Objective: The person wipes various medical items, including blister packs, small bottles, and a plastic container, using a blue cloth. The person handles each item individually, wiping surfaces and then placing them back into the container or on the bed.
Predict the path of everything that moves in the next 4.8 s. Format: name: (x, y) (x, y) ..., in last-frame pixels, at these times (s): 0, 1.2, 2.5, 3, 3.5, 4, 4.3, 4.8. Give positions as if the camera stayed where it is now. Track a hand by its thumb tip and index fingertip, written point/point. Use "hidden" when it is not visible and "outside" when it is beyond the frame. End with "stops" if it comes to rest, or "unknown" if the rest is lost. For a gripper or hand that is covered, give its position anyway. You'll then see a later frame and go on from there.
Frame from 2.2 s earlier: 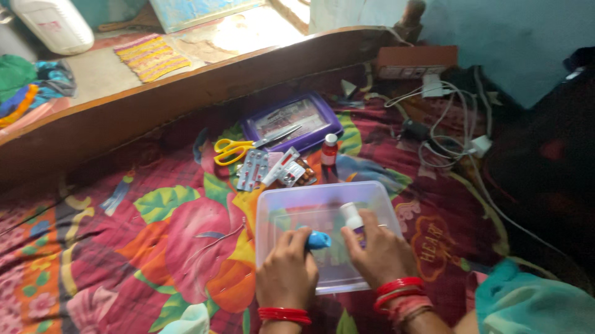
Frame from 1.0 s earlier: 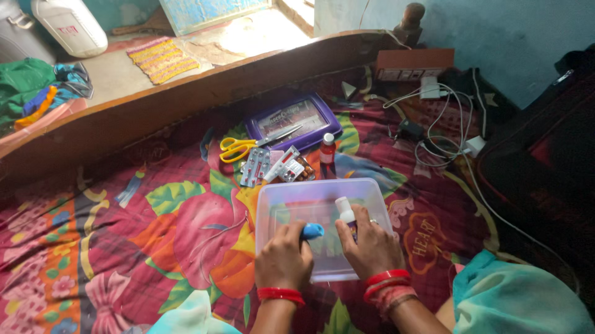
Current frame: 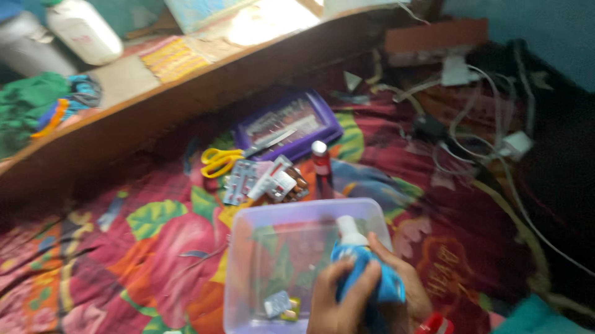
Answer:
blue cloth: (370, 276) (372, 268) (368, 256) (368, 250) (358, 239) (358, 242) (383, 294) (315, 258)
white bottle with purple label: (353, 241) (355, 235) (358, 228) (366, 244) (364, 253) (377, 257) (394, 256) (316, 149)
left hand: (366, 291)/(375, 264) (354, 306)/(369, 263) (359, 294)/(375, 243) (360, 285)/(370, 234) (346, 279)/(352, 222) (348, 281)/(356, 231) (363, 312)/(383, 286) (292, 278)/(301, 246)
right hand: (370, 231)/(344, 248) (375, 223)/(345, 237) (371, 229)/(352, 231) (374, 229)/(352, 233) (376, 225)/(351, 228) (388, 230)/(360, 233) (398, 230)/(376, 239) (321, 169)/(333, 141)

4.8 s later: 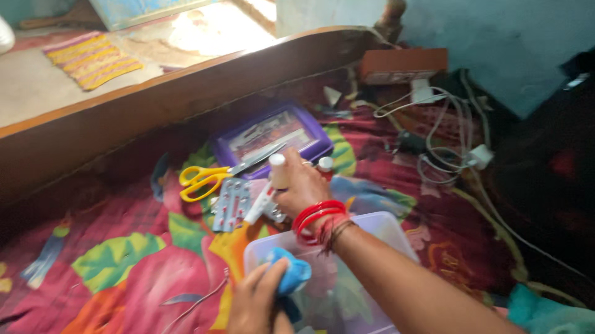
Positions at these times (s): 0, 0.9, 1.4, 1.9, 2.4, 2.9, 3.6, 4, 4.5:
blue cloth: (289, 275) (277, 272) (288, 278) (348, 299) (352, 306) (312, 284) (303, 278) (280, 277) (271, 291)
white bottle with purple label: (281, 174) (275, 186) stops
white ointment box: hidden (358, 280) (341, 288) (334, 277) (325, 277) (328, 293) (322, 301) (308, 294) (296, 319)
left hand: (268, 300)/(277, 265) (270, 304)/(274, 263) (277, 304)/(277, 267) (345, 312)/(345, 292) (352, 322)/(359, 300) (311, 325)/(321, 284) (302, 310)/(310, 272) (273, 288)/(271, 265) (262, 273)/(270, 267)
right hand: (279, 193)/(288, 166) (359, 299)/(352, 288) (349, 278)/(358, 243) (362, 265)/(336, 266) (374, 271)/(341, 267) (342, 306)/(349, 251) (354, 304)/(340, 270) (341, 308)/(335, 276) (319, 323)/(323, 302)

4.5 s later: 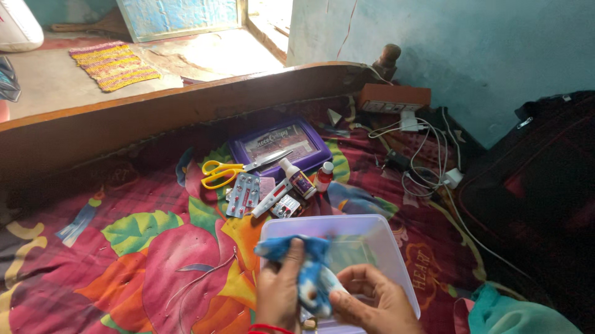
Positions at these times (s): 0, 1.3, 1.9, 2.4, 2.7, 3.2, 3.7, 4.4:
blue cloth: (299, 263) (250, 244) (298, 260) (302, 256) (255, 242) (249, 243) (299, 260) (295, 255)
white ointment box: (327, 283) (260, 193) stops
small silver blister pack: (295, 315) (295, 315) (325, 276) (332, 270) (314, 215) (281, 203) stops
small gold blister pack: (310, 324) (310, 324) (310, 324) (310, 324) (310, 324) (310, 324) (323, 277) (334, 273)
left hand: (295, 245)/(298, 243) (260, 236)/(256, 238) (310, 275)/(300, 250) (319, 267)/(308, 246) (274, 242)/(267, 250) (268, 239)/(262, 243) (310, 270)/(296, 253) (309, 257)/(306, 251)
right hand: (338, 297)/(340, 282) (298, 276)/(299, 266) (325, 277)/(320, 271) (332, 270)/(324, 265) (322, 216)/(315, 211) (321, 327)/(298, 305) (331, 276)/(328, 269) (345, 277)/(343, 261)

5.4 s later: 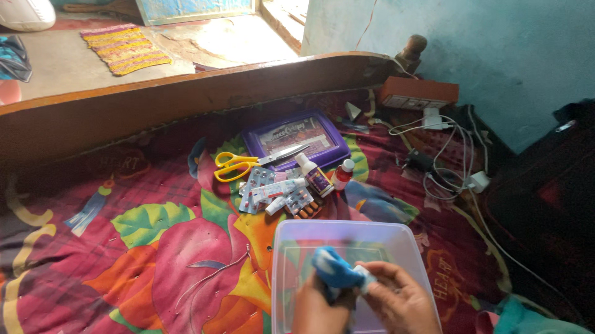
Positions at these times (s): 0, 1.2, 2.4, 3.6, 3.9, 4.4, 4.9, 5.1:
blue cloth: (337, 271) (295, 249) (362, 267) (284, 247) (359, 240) (318, 242) (275, 243) (314, 241)
clear plastic container: (351, 280) (337, 276) (339, 274) (345, 274) (344, 278) (330, 271) (335, 271) (337, 273)
left hand: (355, 287)/(339, 261) (333, 280)/(305, 238) (406, 311)/(393, 274) (316, 284)/(299, 257) (382, 252)/(372, 236) (345, 247)/(338, 238) (305, 271)/(288, 238) (346, 267)/(327, 235)
right hand: (372, 285)/(368, 264) (395, 266)/(401, 228) (395, 261)/(397, 221) (398, 249)/(400, 223) (398, 241)/(396, 225) (386, 248)/(390, 223) stops

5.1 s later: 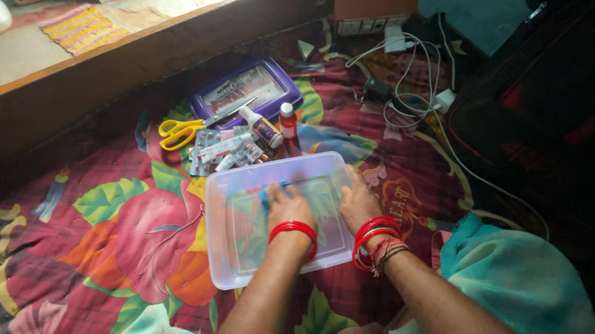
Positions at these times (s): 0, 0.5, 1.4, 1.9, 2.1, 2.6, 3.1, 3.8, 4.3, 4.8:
blue cloth: (271, 193) (258, 189) (338, 237) (277, 251) (261, 199) (314, 186) (245, 201) (321, 248) (305, 244) (290, 240)
clear plastic container: (282, 219) (281, 215) (276, 216) (282, 216) (281, 217) (280, 220) (276, 216) (275, 214) (281, 220) (284, 197)
left hand: (305, 213)/(285, 186) (279, 199)/(276, 190) (345, 221)/(344, 215) (272, 238)/(272, 229) (259, 219)/(249, 197) (332, 216)/(329, 187) (266, 214)/(247, 191) (308, 285)/(309, 267) (344, 270)/(344, 247) (279, 263)/(282, 250)
right hand: (343, 190)/(348, 165) (342, 188)/(346, 163) (341, 178)/(340, 165) (345, 187)/(344, 166) (345, 187)/(342, 167) (340, 187)/(344, 166) (339, 191)/(342, 169) (342, 191)/(342, 167) (343, 193)/(343, 168) (343, 179)/(357, 157)

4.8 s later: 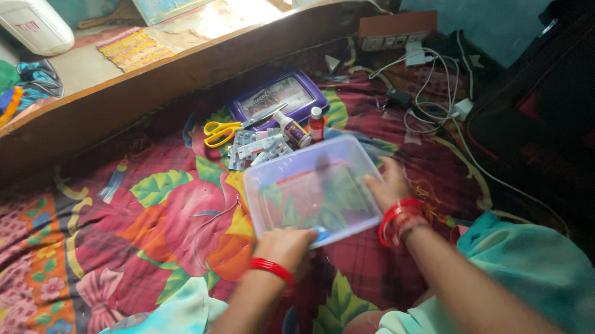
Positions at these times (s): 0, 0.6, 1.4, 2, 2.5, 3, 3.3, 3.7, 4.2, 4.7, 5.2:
blue cloth: (319, 233) (316, 225) (312, 215) (307, 214) (339, 213) (374, 213) (321, 218) (330, 210) (272, 200) (344, 217) (307, 215)
clear plastic container: (314, 195) (337, 189) (338, 185) (330, 186) (317, 181) (325, 189) (318, 201) (310, 197) (308, 193) (311, 193) (310, 185)
left hand: (309, 253)/(312, 242) (338, 252)/(340, 252) (320, 241)/(325, 214) (315, 240)/(317, 227) (346, 246)/(350, 220) (380, 253)/(385, 213) (315, 237)/(319, 232) (368, 258)/(347, 211) (306, 225)/(283, 202) (360, 256)/(356, 227) (322, 242)/(324, 213)
right hand: (369, 182)/(382, 163) (392, 169)/(393, 157) (388, 186)/(395, 167) (377, 192)/(387, 161) (370, 180)/(374, 147) (383, 193)/(367, 145) (392, 192)/(353, 157) (386, 197)/(342, 157) (378, 190)/(341, 154) (381, 180)/(338, 149) (362, 219)/(368, 172)

